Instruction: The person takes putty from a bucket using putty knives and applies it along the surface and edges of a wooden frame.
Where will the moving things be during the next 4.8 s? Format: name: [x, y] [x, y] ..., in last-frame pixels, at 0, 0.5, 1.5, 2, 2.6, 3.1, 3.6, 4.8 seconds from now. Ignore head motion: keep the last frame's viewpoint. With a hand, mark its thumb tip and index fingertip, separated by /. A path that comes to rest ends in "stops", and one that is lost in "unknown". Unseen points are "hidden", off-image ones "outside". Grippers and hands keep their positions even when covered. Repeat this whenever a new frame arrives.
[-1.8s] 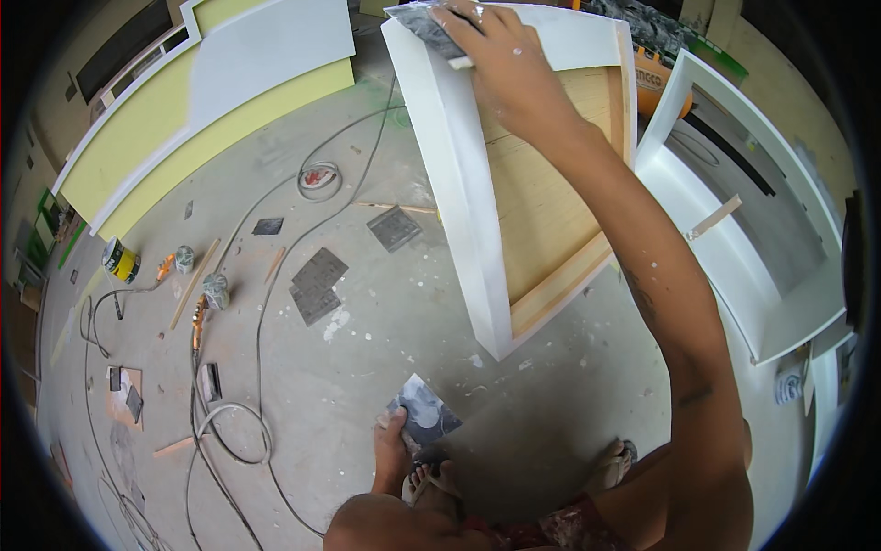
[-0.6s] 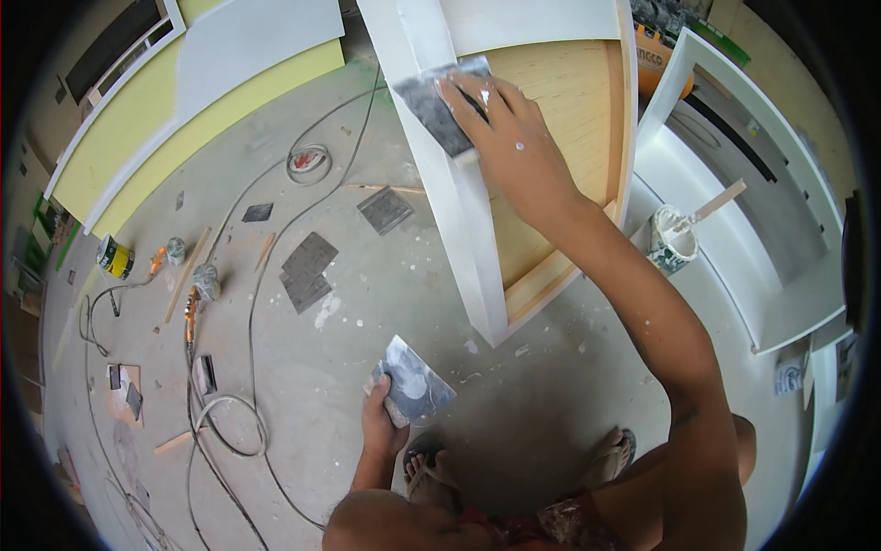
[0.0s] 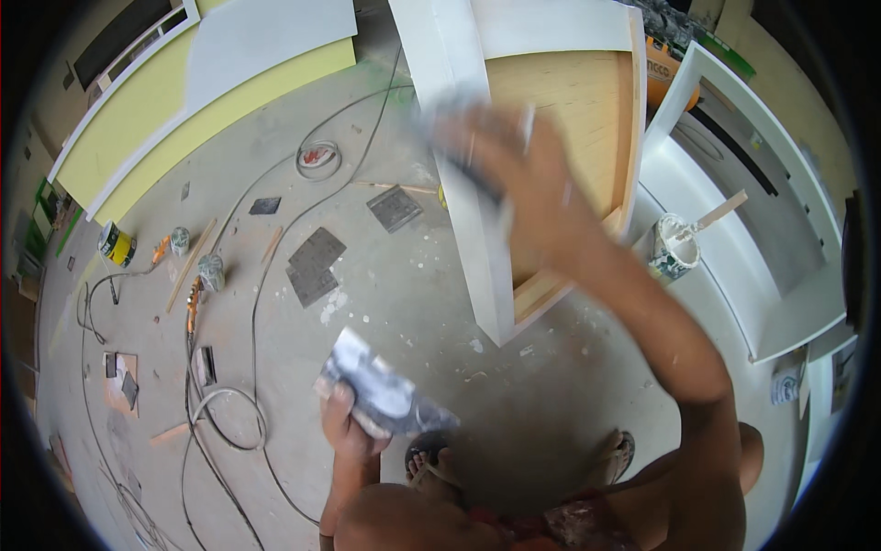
wide putty knife with a blob of white putty: [379, 390] [402, 378] [409, 377] [414, 375] [419, 375] [402, 328] [403, 346] [467, 501]
dark putty knife with a pale wooden grip: [461, 141] [456, 73] [474, 53] [456, 69] [483, 177] [445, 378] [485, 385] [497, 177]
left hand: [335, 385]/[355, 352] [372, 373]/[385, 351] [371, 375]/[386, 351] [388, 372]/[399, 353] [391, 368]/[401, 351] [399, 354]/[424, 343] [382, 347]/[397, 332] [439, 532]/[416, 485]
right hand: [501, 176]/[441, 130] [498, 102]/[452, 60] [521, 98]/[471, 44] [496, 95]/[457, 53] [505, 204]/[481, 169] [467, 416]/[439, 391] [498, 381]/[477, 357] [513, 198]/[497, 171]

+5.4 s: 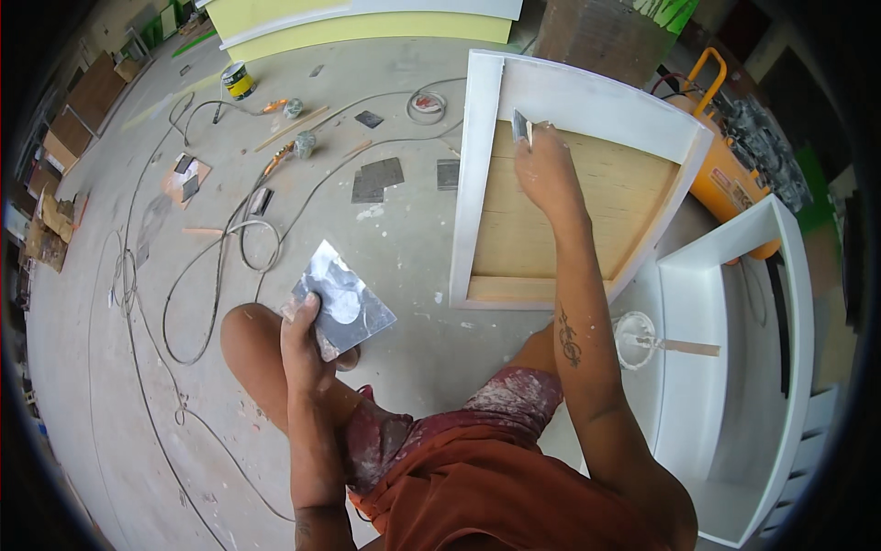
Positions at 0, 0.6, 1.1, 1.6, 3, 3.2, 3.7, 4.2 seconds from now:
wide putty knife with a blob of white putty: [339, 303] [332, 293] [332, 294] [371, 324] [381, 315] [414, 346] [438, 353] [497, 400]
dark putty knife with a pale wooden grip: [520, 128] [522, 122] [515, 66] [457, 309] [415, 292] [487, 324] [483, 363] [522, 335]
left hand: [311, 301]/[327, 282] [301, 290]/[313, 270] [304, 292]/[318, 273] [341, 302]/[369, 291] [351, 311]/[369, 296] [386, 336]/[403, 317] [422, 349]/[426, 329] [483, 383]/[482, 365]
right hand: [524, 140]/[527, 142] [518, 135]/[528, 138] [519, 79]/[525, 82] [468, 282]/[461, 281] [447, 314]/[417, 291] [484, 351]/[480, 334] [488, 384]/[487, 368] [515, 357]/[521, 332]

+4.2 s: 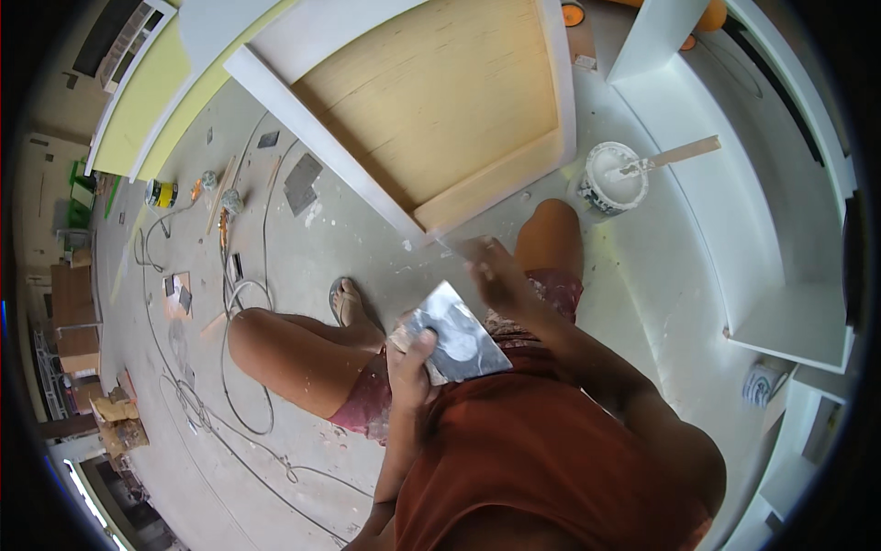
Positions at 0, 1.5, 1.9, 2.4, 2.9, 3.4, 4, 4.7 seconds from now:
wide putty knife with a blob of white putty: [452, 335] [411, 328] [352, 311] [386, 317] [398, 326] [373, 339] [369, 344] [357, 354]
dark putty knife with a pale wooden grip: [458, 248] [408, 379] [427, 297] [426, 295] [440, 264] [427, 260] [418, 276] [405, 298]
left hand: [419, 328]/[421, 306] [390, 330]/[400, 327] [343, 328]/[341, 302] [391, 334]/[394, 319] [382, 332]/[393, 317] [350, 344]/[361, 331] [346, 348]/[361, 332] [340, 360]/[355, 345]
right hand: [467, 273]/[452, 247] [426, 362]/[423, 354] [440, 296]/[434, 296] [430, 299]/[425, 297] [443, 286]/[435, 276] [435, 295]/[423, 278] [394, 323]/[380, 310] [405, 313]/[400, 307]

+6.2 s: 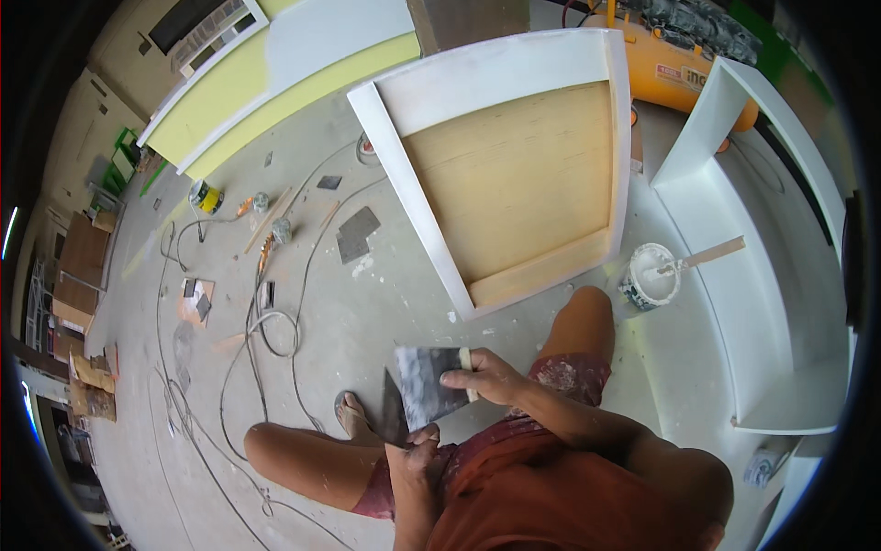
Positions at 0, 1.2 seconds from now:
dark putty knife with a pale wooden grip: [432, 383] [459, 380]
left hand: [404, 406]/[414, 398] [393, 423]/[384, 410]
right hand: [440, 403]/[446, 410] [467, 371]/[458, 364]

